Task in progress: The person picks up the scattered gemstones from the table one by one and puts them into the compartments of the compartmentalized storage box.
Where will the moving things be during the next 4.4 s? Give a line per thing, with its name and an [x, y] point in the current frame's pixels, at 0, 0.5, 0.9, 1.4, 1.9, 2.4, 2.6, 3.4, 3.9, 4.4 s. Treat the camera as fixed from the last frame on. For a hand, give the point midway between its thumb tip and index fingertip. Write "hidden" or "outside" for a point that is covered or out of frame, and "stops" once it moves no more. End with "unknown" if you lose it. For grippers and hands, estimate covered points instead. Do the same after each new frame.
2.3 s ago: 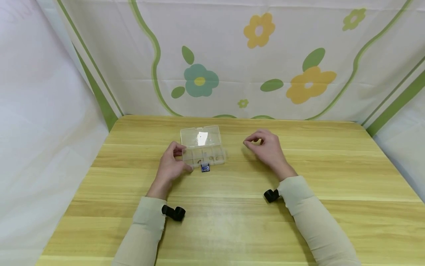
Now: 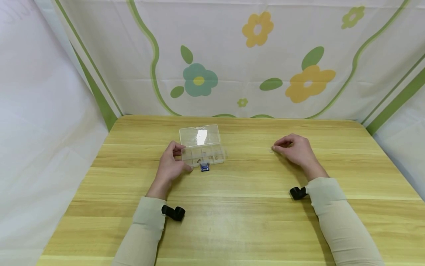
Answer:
small clear gemstone: [272, 149] [272, 146] [266, 142] [255, 139] [246, 139] [238, 140] [234, 140] [218, 143] [207, 146] [199, 150]
right hand: [275, 146] [275, 144] [269, 141] [257, 139] [248, 138] [240, 139] [235, 140] [218, 144] [207, 147] [198, 151]

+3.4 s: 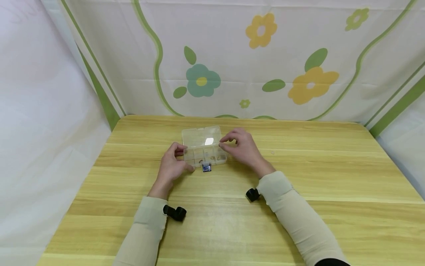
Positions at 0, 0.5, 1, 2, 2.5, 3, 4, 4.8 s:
small clear gemstone: [220, 144] [210, 147] [201, 150] hidden hidden hidden hidden hidden
right hand: [220, 145] [209, 147] [201, 151] [200, 152] [209, 149] [224, 147] [243, 145] [259, 145]

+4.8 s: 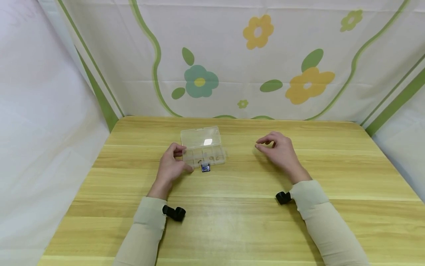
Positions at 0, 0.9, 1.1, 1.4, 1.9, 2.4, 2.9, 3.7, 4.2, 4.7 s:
small clear gemstone: [271, 153] [271, 153] [271, 153] [270, 155] [270, 153] [262, 149] [254, 146] [238, 146] [230, 144] [220, 146]
right hand: [258, 145] [273, 149] [272, 151] [272, 153] [272, 153] [264, 149] [256, 146] [239, 145] [231, 144] [221, 146]

